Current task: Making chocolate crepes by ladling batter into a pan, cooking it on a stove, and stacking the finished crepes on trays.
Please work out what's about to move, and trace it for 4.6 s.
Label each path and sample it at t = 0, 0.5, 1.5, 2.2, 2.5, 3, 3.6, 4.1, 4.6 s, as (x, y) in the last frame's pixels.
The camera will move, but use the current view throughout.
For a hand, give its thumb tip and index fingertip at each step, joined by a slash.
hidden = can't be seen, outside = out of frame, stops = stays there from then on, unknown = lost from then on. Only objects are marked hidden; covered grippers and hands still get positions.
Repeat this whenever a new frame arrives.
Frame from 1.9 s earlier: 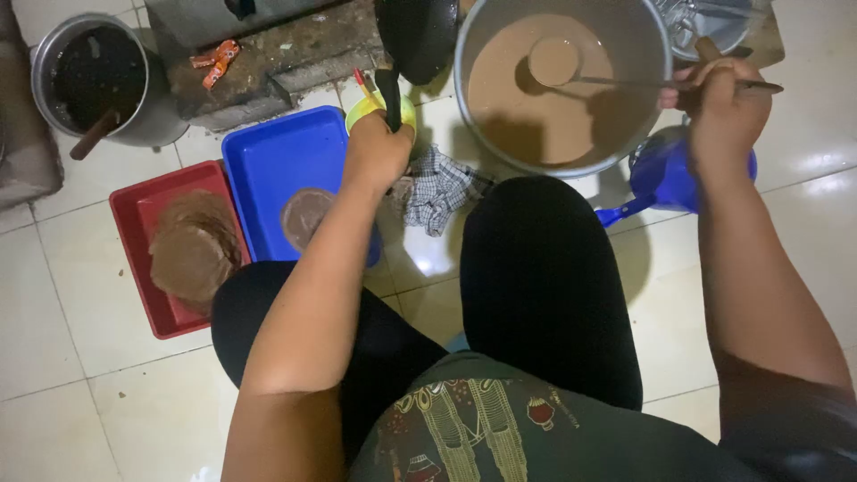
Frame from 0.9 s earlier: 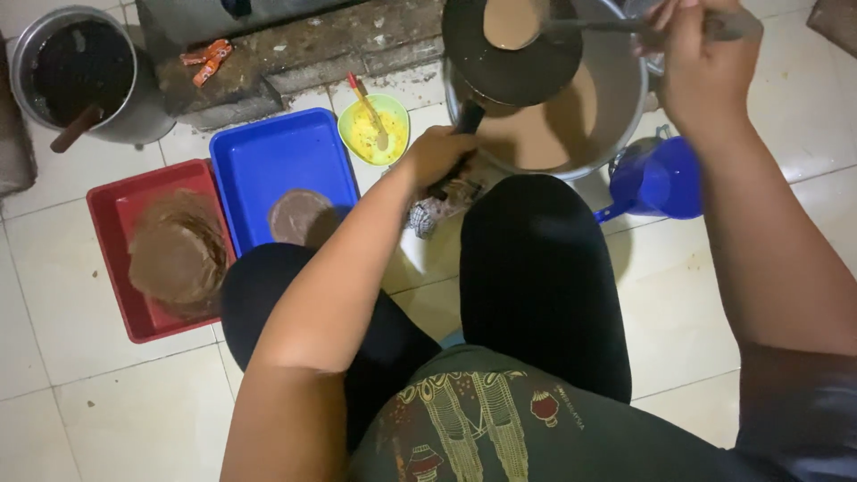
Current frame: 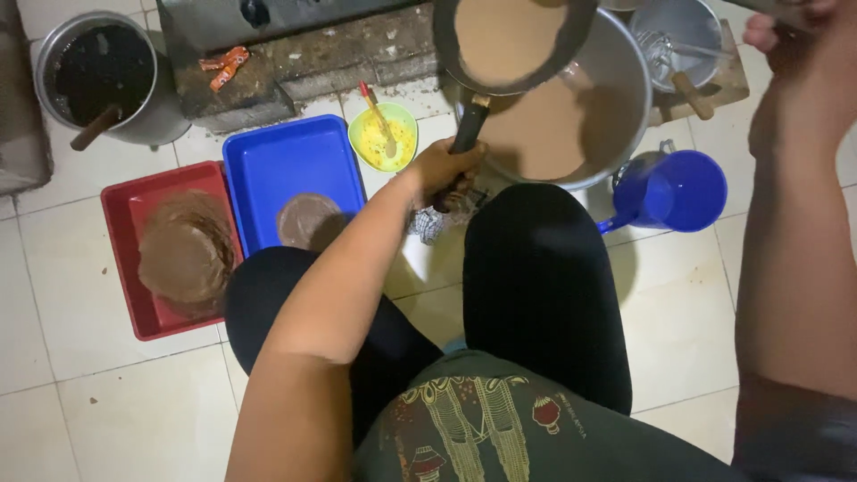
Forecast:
black frying pan with plain black handle: (509, 40) (466, 50) (472, 33) (459, 90) (482, 65) (455, 12) (434, 44) (439, 96) (371, 29)
long metal ladle: (777, 11) (698, 77) (655, 125) (635, 134) (632, 141) (632, 132) (622, 146) (616, 149) (590, 142)
left hand: (487, 147)/(476, 161) (453, 152)/(442, 161) (460, 171)/(454, 167) (425, 170)/(423, 184) (446, 171)/(427, 188) (459, 131)/(446, 132) (416, 149)/(409, 159) (427, 186)/(414, 202) (412, 160)/(401, 163)
right hand: (849, 3)/(809, 10) (804, 112)/(778, 119) (739, 140)/(720, 142) (717, 146)/(693, 155) (696, 148)/(677, 156) (697, 152)/(679, 156) (680, 160)/(665, 162) (666, 157)/(653, 158) (657, 159)/(657, 156)

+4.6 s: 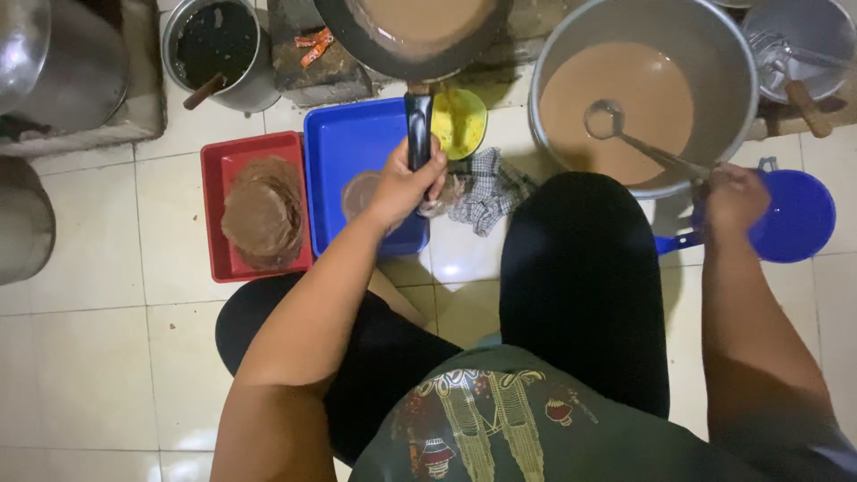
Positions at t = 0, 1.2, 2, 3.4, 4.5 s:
black frying pan with plain black handle: (415, 27) (382, 155) (411, 25) hidden hidden
long metal ladle: (643, 146) (648, 144) (667, 169) stops
left hand: (446, 155)/(436, 157) (354, 242)/(347, 255) (425, 119)/(441, 132) (425, 288)/(428, 248) (371, 330)/(369, 272)
right hand: (719, 168)/(720, 164) (681, 163)/(711, 164) (531, 177)/(522, 169) outside outside

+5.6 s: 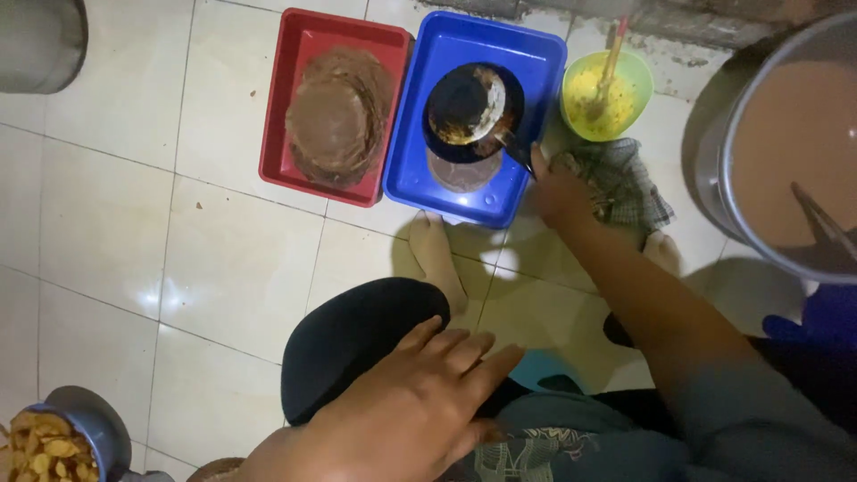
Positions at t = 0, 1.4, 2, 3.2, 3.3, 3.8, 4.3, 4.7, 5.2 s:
black frying pan with blue-wrapped handle: (474, 114) outside outside outside (744, 31) (850, 90) outside outside (826, 40)
red-tipped basting brush: (609, 70) (609, 70) (627, 86) (607, 52) (704, 5) outside outside (802, 11) (731, 83)
left hand: (490, 434)/(512, 349) (460, 103)/(474, 140) (517, 112)/(501, 146) (528, 164)/(505, 194) (520, 163)/(498, 196) (539, 176)/(531, 201) (542, 163)/(524, 202) (550, 163)/(523, 201) (535, 146)/(504, 170)
right hand: (528, 181)/(536, 139) (580, 104)/(564, 117) (615, 87)/(627, 75) (633, 101)/(609, 98) (634, 118)/(613, 114) (712, 25)/outside outside (764, 37)/(752, 15) (707, 79)/(690, 70)

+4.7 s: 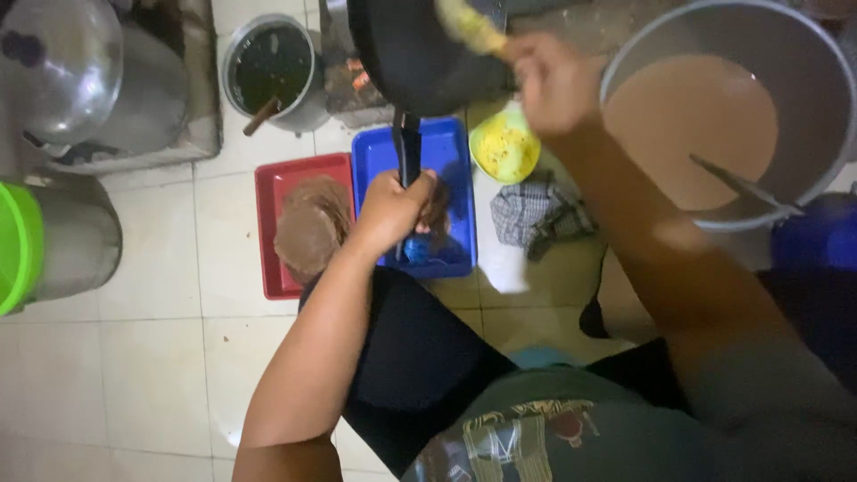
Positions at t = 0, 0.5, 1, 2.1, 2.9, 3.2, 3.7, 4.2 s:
black frying pan with blue-wrapped handle: (422, 47) (417, 48) (386, 36) outside outside (524, 5) (540, 12) (560, 16)
long metal ladle: (745, 185) (745, 185) (745, 185) (703, 165) (710, 149) (750, 150) (742, 147) (758, 79)
red-tipped basting brush: (485, 35) (470, 82) (536, 151) (520, 140) stops
left hand: (435, 173)/(423, 206) (423, 166)/(413, 191) (411, 150)/(406, 176) (517, 113)/(512, 145) (537, 127)/(530, 153) (538, 132)/(532, 159) (548, 135)/(537, 164) (565, 133)/(553, 159)
right hand: (530, 51)/(516, 42) (516, 87)/(504, 85) (553, 149)/(552, 134) (689, 189)/(707, 170) (710, 171)/(732, 147) (750, 176)/(766, 168) (730, 175)/(762, 162) (781, 80)/(789, 67)

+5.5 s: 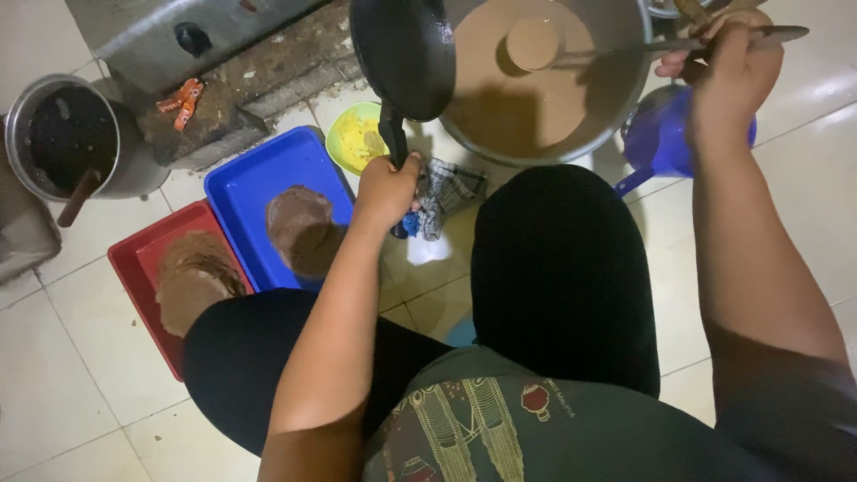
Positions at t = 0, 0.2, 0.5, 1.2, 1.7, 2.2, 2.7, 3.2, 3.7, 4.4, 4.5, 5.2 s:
black frying pan with blue-wrapped handle: (403, 51) (403, 56) (404, 62) (429, 58) (454, 69) (450, 64) (403, 41) (389, 80) (406, 82) (407, 38) (400, 46) (411, 120)
long metal ladle: (616, 54) (617, 58) (610, 59) (587, 44) (473, 62) (425, 49) outside (625, 60) (630, 72) (626, 74) (620, 74) (610, 87)
left hand: (418, 155)/(413, 188) (419, 161)/(418, 185) (421, 161)/(423, 181) (436, 153)/(435, 174) (450, 152)/(444, 175) (439, 150)/(440, 172) (435, 160)/(425, 184) (405, 182)/(402, 207) (402, 178)/(403, 204) (417, 172)/(411, 187) (407, 178)/(400, 200) (395, 213)/(390, 243)
right hand: (736, 36)/(715, 41) (743, 29)/(727, 35) (760, 15)/(734, 32) outside/(725, 24) (607, 9)/(582, 26) outside/(623, 17) outside (751, 69)/(732, 73) (741, 78)/(725, 77) (732, 74)/(713, 79) (722, 76)/(709, 78) (694, 86)/(681, 88)

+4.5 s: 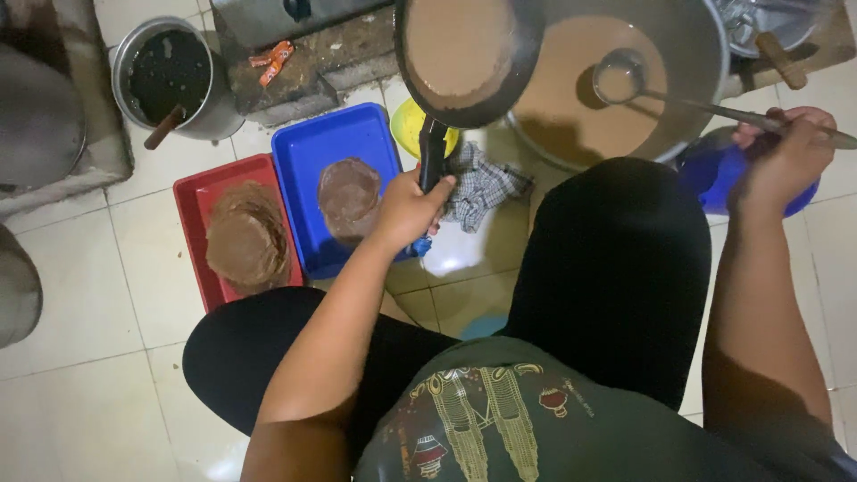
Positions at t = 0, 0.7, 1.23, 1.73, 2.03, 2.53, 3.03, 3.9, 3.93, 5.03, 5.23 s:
black frying pan with blue-wrapped handle: (466, 51) (465, 124) (439, 49) (400, 35) (391, 45) (363, 87) (305, 70) outside outside outside outside
long metal ladle: (690, 104) (676, 116) (660, 120) (657, 115) (654, 108) (602, 111) (530, 193) (530, 193) (530, 193) hidden hidden
left hand: (452, 180)/(441, 201) (435, 213)/(425, 242) (463, 197)/(450, 218) (437, 172)/(427, 201) (411, 180)/(404, 206) (378, 202)/(379, 220) (365, 182)/(369, 204) (375, 75)/(375, 60) (367, 83)/(362, 63) (336, 259)/(326, 202) (329, 258)/(320, 199)
right hand: (804, 119)/(789, 119) (770, 125)/(755, 126) (743, 136)/(734, 132) (747, 130)/(736, 132) (752, 128)/(740, 128) (693, 138)/(684, 134) unknown

